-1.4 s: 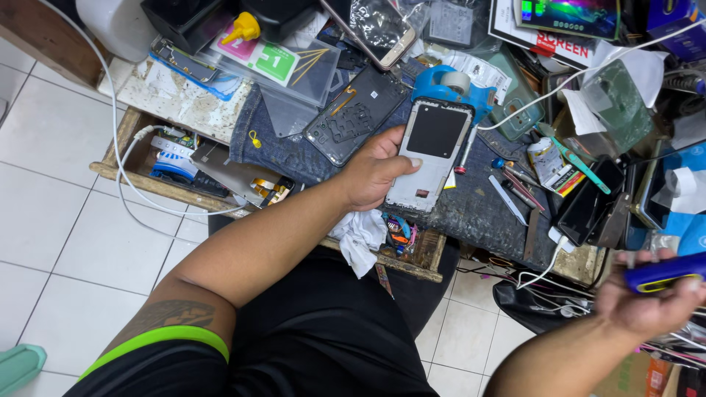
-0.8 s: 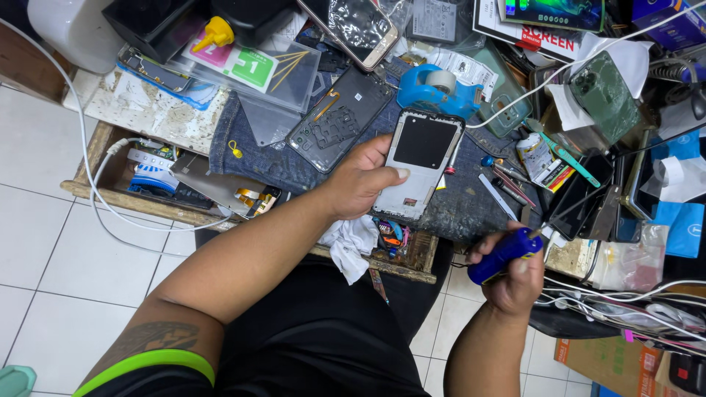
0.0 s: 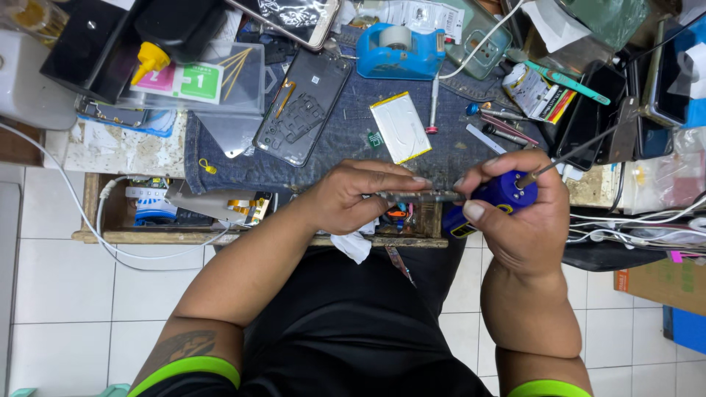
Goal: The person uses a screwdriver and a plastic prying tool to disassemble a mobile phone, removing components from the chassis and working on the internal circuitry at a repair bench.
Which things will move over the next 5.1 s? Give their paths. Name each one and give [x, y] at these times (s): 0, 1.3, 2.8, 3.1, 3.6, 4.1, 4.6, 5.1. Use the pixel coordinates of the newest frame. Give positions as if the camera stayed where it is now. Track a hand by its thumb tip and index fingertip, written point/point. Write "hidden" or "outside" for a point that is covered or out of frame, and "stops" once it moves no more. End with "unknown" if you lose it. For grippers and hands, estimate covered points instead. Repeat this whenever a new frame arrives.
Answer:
silver phone chassis with black patch: [414, 196] [437, 182] [396, 136] [384, 127] [370, 123] [366, 134] [371, 141] [381, 156]
blue and yellow electric screwdriver tool: [493, 201] [494, 186] [467, 146] [482, 195] [442, 257] [430, 261] [451, 226] [448, 227]
left hand: [385, 196]/[417, 183] [441, 185]/[460, 174] [403, 140]/[407, 117] [385, 121]/[395, 107] [324, 95]/[384, 87] [318, 99]/[382, 98] [356, 124]/[393, 103] [367, 147]/[397, 129]
right hand: [468, 205]/[496, 173] [467, 181]/[488, 140] [478, 104]/[477, 82] [504, 160]/[491, 142] [446, 244]/[432, 217] [426, 266]/[419, 239] [437, 219]/[459, 191] [414, 230]/[452, 201]

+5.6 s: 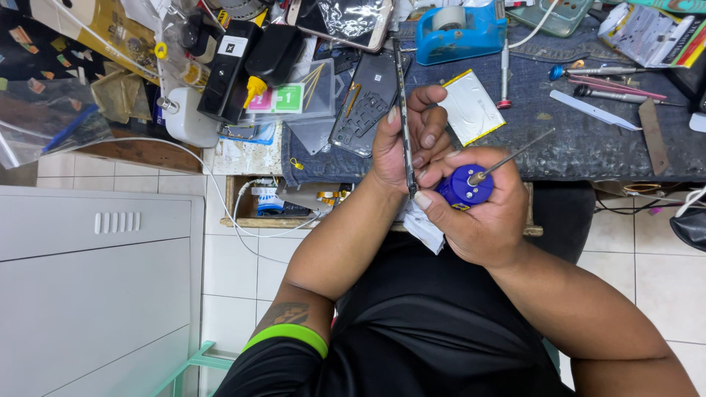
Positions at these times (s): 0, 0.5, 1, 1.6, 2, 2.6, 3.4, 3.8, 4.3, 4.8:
silver phone chassis with black patch: [404, 116] [390, 121] [406, 124] [408, 128] [411, 131] [416, 116] [415, 105] [412, 112] stops
blue and yellow electric screwdriver tool: [466, 189] [495, 174] [490, 168] [494, 165] [497, 166] [493, 170] [491, 252] [491, 241] stops
left hand: [393, 112]/[439, 101] [397, 121]/[392, 95] [423, 126]/[419, 114] [423, 129]/[417, 118] [427, 133]/[422, 122] [420, 135]/[423, 112] [413, 122]/[435, 93] [381, 121]/[438, 105] [369, 128]/[441, 111] [372, 134]/[442, 112]
right hand: [422, 199]/[457, 162] [473, 167]/[508, 136] [491, 147]/[514, 126] [480, 154]/[516, 127] [481, 153]/[519, 129] [482, 157]/[507, 128] [487, 245]/[479, 222] [488, 241]/[480, 218] [489, 238]/[481, 214] [484, 237]/[476, 218]

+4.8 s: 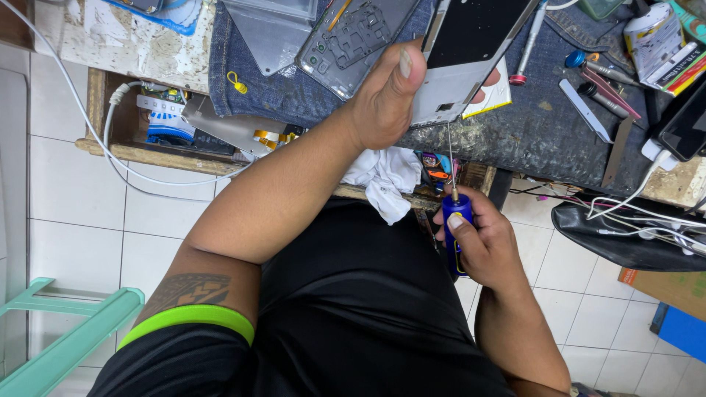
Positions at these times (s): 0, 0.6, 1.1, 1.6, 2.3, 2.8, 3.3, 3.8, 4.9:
silver phone chassis with black patch: [461, 61] [460, 61] [456, 57] [455, 59] [444, 52] [440, 47] [439, 46] [447, 50] [410, 26]
blue and yellow electric screwdriver tool: [457, 219] [456, 220] [461, 221] [452, 217] [443, 214] [442, 213] [453, 213] [448, 212] [423, 199]
left hand: [407, 76]/[487, 65] [408, 77]/[484, 66] [405, 63]/[479, 60] [403, 62]/[479, 56] [380, 30]/[470, 32] [362, 27]/[469, 28] [350, 29]/[468, 26] [350, 43]/[472, 31] [305, 3]/outside
right hand: [454, 218]/[447, 193] [453, 220]/[447, 193] [457, 220]/[455, 192] [447, 218]/[447, 191] [437, 216]/[438, 187] [436, 217]/[439, 184] [444, 218]/[447, 187] [436, 217]/[444, 186] [412, 208]/[418, 172]

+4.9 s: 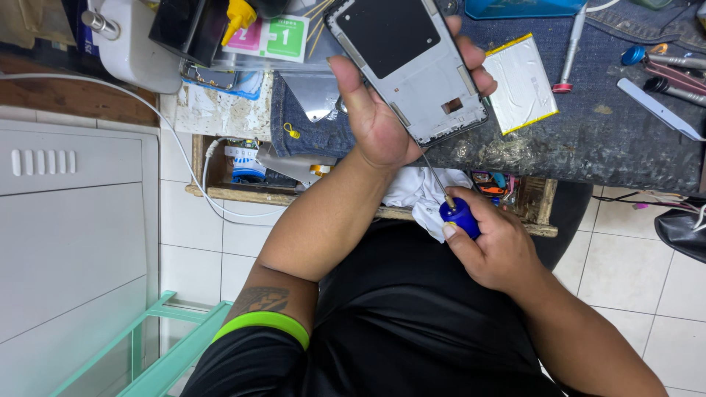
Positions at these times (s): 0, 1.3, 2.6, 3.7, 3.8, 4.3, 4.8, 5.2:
silver phone chassis with black patch: [407, 68] [396, 60] [383, 55] [383, 75] [383, 74] [386, 76] [393, 85] [402, 89]
blue and yellow electric screwdriver tool: [459, 217] [445, 209] [441, 207] [453, 216] [454, 214] [461, 214] [467, 214] [475, 218]
left hand: [322, 69]/[450, 32] [313, 72]/[434, 34] [305, 93]/[413, 23] [326, 138]/[397, 23] [327, 140]/[397, 28] [331, 144]/[402, 26] [334, 147]/[411, 29] [338, 155]/[420, 33]
right hand: [448, 227]/[452, 191] [433, 219]/[439, 180] [430, 217]/[437, 178] [442, 229]/[442, 189] [442, 229]/[443, 189] [449, 229]/[453, 188] [456, 226]/[461, 187] [465, 233]/[468, 191]

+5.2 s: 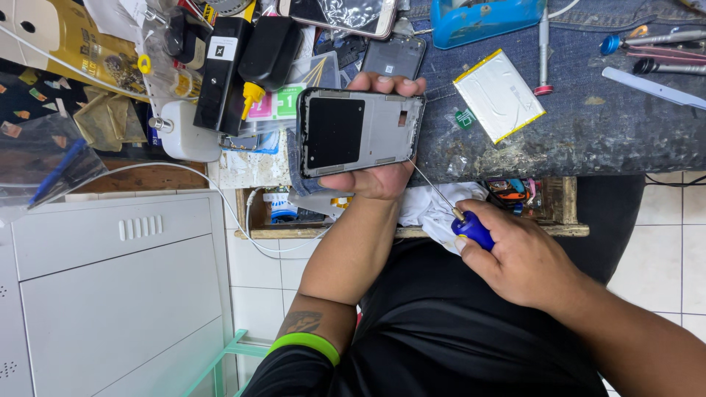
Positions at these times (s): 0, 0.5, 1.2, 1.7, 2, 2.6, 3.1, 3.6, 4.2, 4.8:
silver phone chassis with black patch: [363, 131] [370, 137] [366, 135] [357, 108] [377, 121] [442, 171] [445, 163] [450, 158] stops
blue and yellow electric screwdriver tool: [472, 229] [472, 232] [468, 232] [484, 233] [499, 222] [563, 229] [553, 241] [538, 243] [509, 251] [522, 248]
left hand: [322, 193]/[367, 86] [333, 201]/[379, 92] [328, 199]/[375, 90] [296, 132]/[386, 68] [329, 122]/[406, 87] [412, 184]/[435, 164] [416, 169]/[438, 140] stops
right hand: [463, 245]/[462, 205] [462, 251]/[458, 207] [460, 252]/[459, 208] [471, 251]/[473, 198] [489, 240]/[493, 198] [548, 240]/[558, 200] [537, 243]/[556, 211] [521, 245]/[538, 212] [499, 254]/[512, 220] [505, 250]/[519, 220]

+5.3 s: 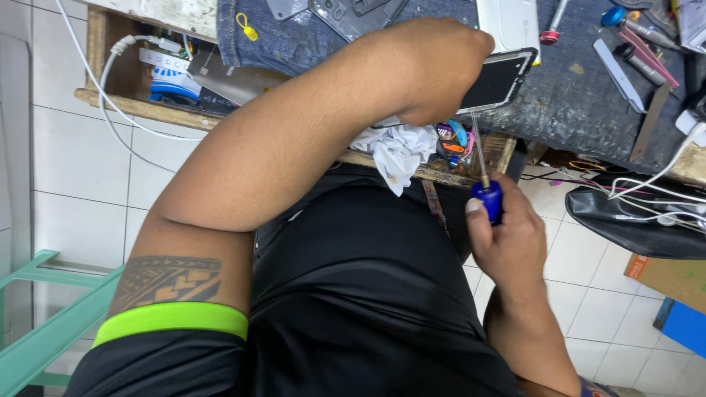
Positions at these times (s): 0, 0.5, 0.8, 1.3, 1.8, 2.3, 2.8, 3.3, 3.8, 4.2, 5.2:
silver phone chassis with black patch: [472, 88] [472, 84] [473, 85] [467, 86] [469, 84] [469, 84] [470, 84] [471, 85] [452, 88] [448, 95] [406, 77]
blue and yellow electric screwdriver tool: [487, 201] [450, 201] [443, 198] [437, 199] [445, 201] [439, 200] [433, 199] [432, 198] [452, 195] [531, 191] [539, 161]
left hand: [425, 93]/[458, 58] [425, 90]/[458, 50] [429, 89]/[460, 48] [429, 89]/[462, 49] [430, 87]/[468, 47] [431, 88]/[467, 46] [432, 85]/[472, 44] [433, 83]/[470, 47] [428, 88]/[455, 62] [435, 100]/[476, 64] [405, 76]/[396, 54]
right hand: [472, 201]/[492, 174] [438, 205]/[457, 171] [431, 204]/[450, 171] [425, 204]/[443, 171] [431, 207]/[449, 175] [427, 205]/[443, 171] [419, 205]/[438, 170] [420, 206]/[436, 170] [442, 201]/[461, 167] [518, 193]/[546, 162] [524, 171]/[552, 126]

